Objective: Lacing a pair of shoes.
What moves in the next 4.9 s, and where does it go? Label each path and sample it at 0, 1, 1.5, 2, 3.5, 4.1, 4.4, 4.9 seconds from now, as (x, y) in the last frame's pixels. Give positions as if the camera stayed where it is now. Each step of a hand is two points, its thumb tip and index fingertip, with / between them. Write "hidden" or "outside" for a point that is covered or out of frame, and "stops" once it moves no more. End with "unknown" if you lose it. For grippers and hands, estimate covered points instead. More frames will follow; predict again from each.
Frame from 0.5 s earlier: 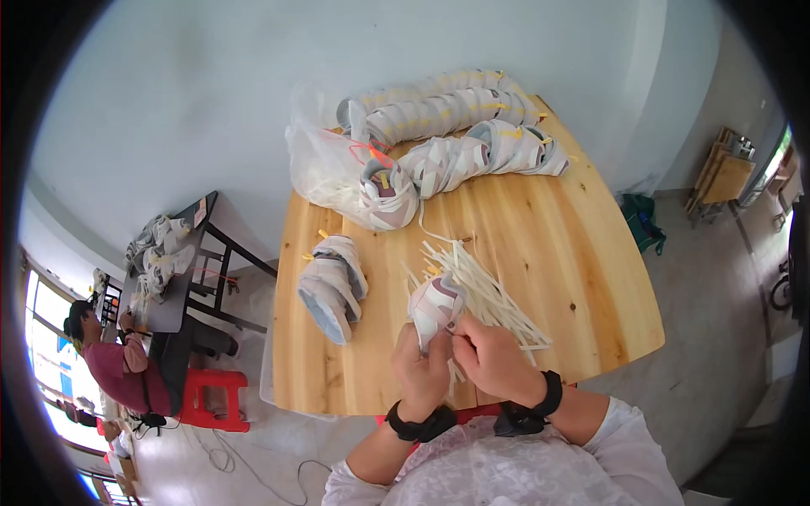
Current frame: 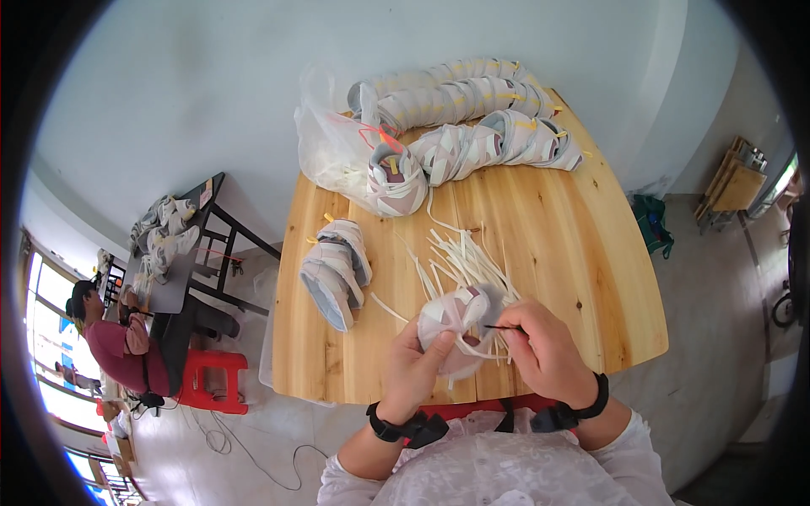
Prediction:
white flat shoelace: (476, 350) (474, 356) (471, 359) (470, 352) (459, 343) (459, 334) (462, 342) (465, 349)
thin dark lacing hook tool: (508, 328) (490, 321) (491, 319) (491, 317) hidden hidden hidden hidden
left hand: (444, 334)/(445, 314) (453, 340)/(458, 320) (454, 340)/(457, 317) (448, 337)/(449, 314) (436, 323)/(442, 302) (428, 325)/(432, 304) (438, 333)/(441, 320) (452, 357)/(454, 326)
right hand: (503, 335)/(504, 325) (490, 323)/(493, 318) (486, 333)/(485, 318) (493, 314)/(496, 307) (482, 320)/(484, 313) (494, 346)/(496, 341) (483, 339)/(486, 342) (476, 342)/(483, 317)

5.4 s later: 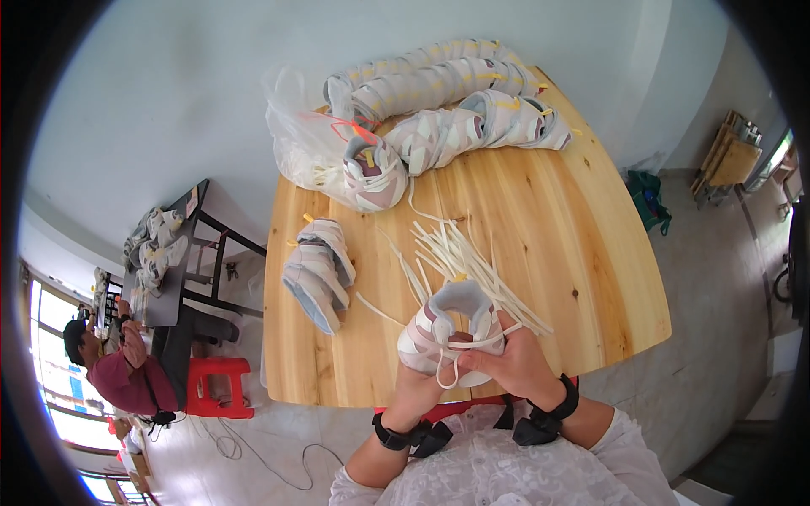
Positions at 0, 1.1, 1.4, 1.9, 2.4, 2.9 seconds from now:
white and pink shoe upper: (452, 333) (437, 332) (434, 330) (436, 337) (442, 346) (441, 343)
left hand: (468, 362)/(454, 330) (462, 354)/(435, 313) (461, 348)/(428, 306) (461, 354)/(444, 321) (466, 363)/(450, 317) (461, 359)/(443, 310)
right hand: (460, 359)/(471, 322) (492, 338)/(495, 320) (476, 351)/(459, 346) (469, 359)/(466, 350) (472, 348)/(469, 342) (467, 345)/(466, 338)

